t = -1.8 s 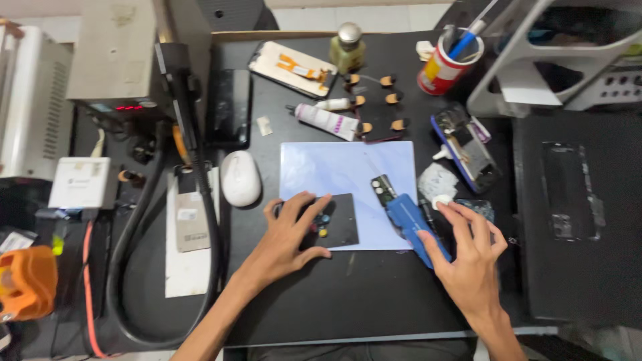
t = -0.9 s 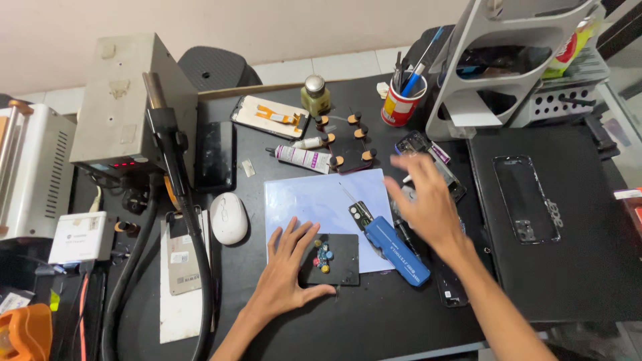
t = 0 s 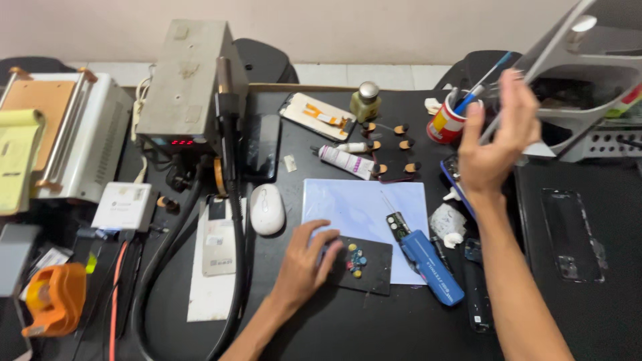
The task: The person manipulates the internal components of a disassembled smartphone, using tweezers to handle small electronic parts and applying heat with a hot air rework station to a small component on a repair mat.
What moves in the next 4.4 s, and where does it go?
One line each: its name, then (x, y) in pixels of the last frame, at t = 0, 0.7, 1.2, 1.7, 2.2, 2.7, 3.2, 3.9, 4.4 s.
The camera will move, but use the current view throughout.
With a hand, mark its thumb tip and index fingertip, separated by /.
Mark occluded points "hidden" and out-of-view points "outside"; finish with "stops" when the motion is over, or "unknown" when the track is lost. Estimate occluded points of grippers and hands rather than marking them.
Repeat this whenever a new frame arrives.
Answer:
black hot air gun with hose: (228, 125) (230, 137) (217, 105) (379, 214) (445, 238) (356, 233) (336, 205) (349, 230) (368, 247)
curved metal tweezers: (514, 78) (274, 147) (264, 184) (355, 215) (466, 254) (399, 238) (415, 263) hidden hidden
blue electric glue remover tool: (431, 267) (431, 267) (431, 267) (431, 267) (431, 267) (431, 267) (431, 267) (427, 258) (424, 255)
left hand: (340, 244)/(336, 229) (235, 179)/(241, 175) (226, 169)/(238, 175) (350, 267)/(345, 242) (415, 340)/(407, 296) (371, 259)/(323, 187) (346, 193)/(306, 140) (360, 225)/(333, 179) (382, 249)/(366, 200)
right hand: (474, 105)/(508, 76) (261, 151)/(253, 124) (255, 185)/(226, 149) (374, 251)/(359, 212) (424, 251)/(438, 223) (341, 258)/(343, 223) (420, 241)/(397, 224) (417, 267)/(444, 266) (414, 264)/(437, 258)

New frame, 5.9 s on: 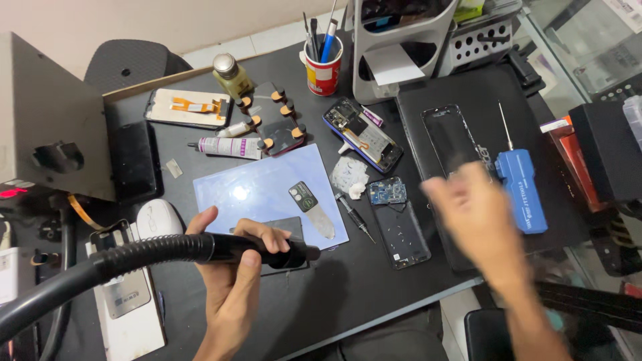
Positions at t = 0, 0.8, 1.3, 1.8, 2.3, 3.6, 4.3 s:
black hot air gun with hose: (259, 251) (227, 228) (236, 227) (234, 227) (235, 222) (235, 214) (223, 216)
curved metal tweezers: hidden (327, 222) (327, 209) stops
left hand: (258, 254)/(215, 206) (243, 225)/(230, 207) (263, 232)/(255, 225) (260, 232)/(255, 227) (260, 233)/(253, 225) (258, 224)/(252, 211) (245, 220)/(240, 207)
right hand: (429, 186)/(455, 190) (325, 228)/(322, 213) (331, 222)/(328, 210) (334, 218)/(330, 207) (331, 221)/(325, 210) stops

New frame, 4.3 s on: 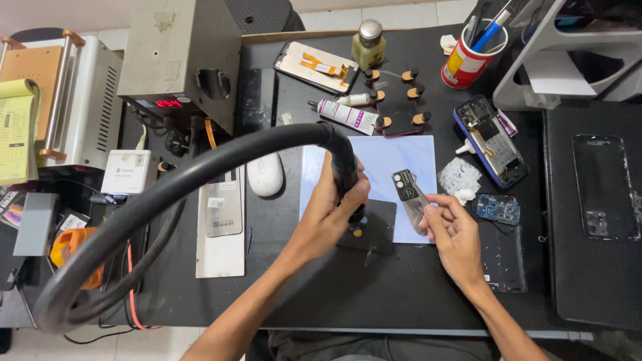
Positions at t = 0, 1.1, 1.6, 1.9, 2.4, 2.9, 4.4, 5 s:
curved metal tweezers: (424, 199) (424, 200) (421, 201) (421, 200) (421, 201) (408, 225) (416, 220) (417, 220)
left hand: (367, 183)/(361, 169) (372, 188)/(367, 175) (368, 187)/(365, 175) (370, 185)/(365, 170) (372, 189)/(367, 184) (366, 184)/(362, 171) (367, 186)/(362, 178) (375, 192)/(371, 193)
right hand: (427, 212)/(423, 200) (426, 211)/(422, 200) (425, 214)/(422, 202) (424, 213)/(422, 202) (425, 213)/(421, 201) (405, 231)/(409, 217) (412, 224)/(413, 211) (412, 225)/(412, 212)

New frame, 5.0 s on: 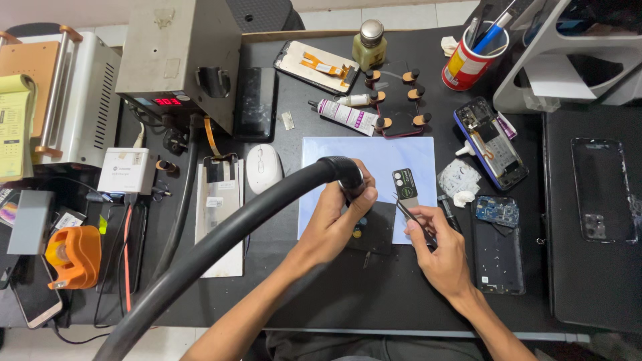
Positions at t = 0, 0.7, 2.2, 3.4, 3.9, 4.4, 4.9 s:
black hot air gun with hose: (352, 180) (353, 182) (352, 176) (345, 181) (335, 179) (350, 181) (340, 175)
left hand: (375, 192)/(370, 193) (374, 194)/(370, 181) (371, 189)/(365, 177) (369, 194)/(363, 184) (355, 182)/(348, 171) (372, 192)/(365, 184) (363, 182)/(356, 176)

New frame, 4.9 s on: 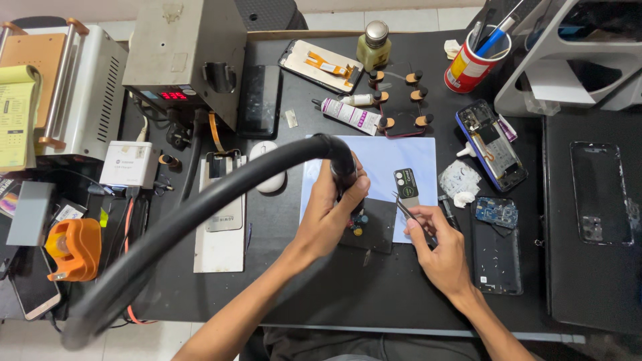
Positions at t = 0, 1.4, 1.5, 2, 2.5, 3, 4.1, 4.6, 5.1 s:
curved metal tweezers: (413, 219) (412, 219) (413, 219) (412, 219) (415, 214) (395, 230) (389, 229) stops
left hand: (367, 181)/(360, 174) (378, 189)/(372, 178) (372, 187)/(368, 175) (364, 181)/(357, 171) (366, 187)/(362, 175) (360, 180)/(354, 172) (357, 182)/(351, 172) (369, 184)/(362, 174) (356, 183)/(349, 168)
right hand: (411, 223)/(412, 212) (410, 223)/(411, 212) (409, 222)/(410, 212) (410, 224)/(410, 213) (413, 222)/(411, 212) (397, 231)/(397, 225) stops

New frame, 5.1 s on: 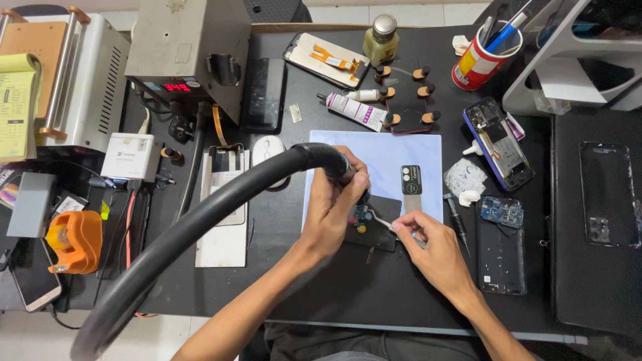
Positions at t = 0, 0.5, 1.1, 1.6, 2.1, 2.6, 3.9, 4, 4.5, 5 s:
black hot air gun with hose: (342, 170) (347, 169) (346, 172) (351, 177) (351, 175) (351, 175) (351, 171) (356, 173) (352, 174) (351, 174)
left hand: (363, 180)/(356, 165) (368, 179)/(362, 169) (367, 180)/(361, 173) (375, 188)/(368, 188) (372, 182)/(364, 177) (374, 185)/(370, 179) (372, 180)/(366, 170) (378, 183)/(372, 174) (376, 182)/(370, 178) (372, 183)/(366, 169)

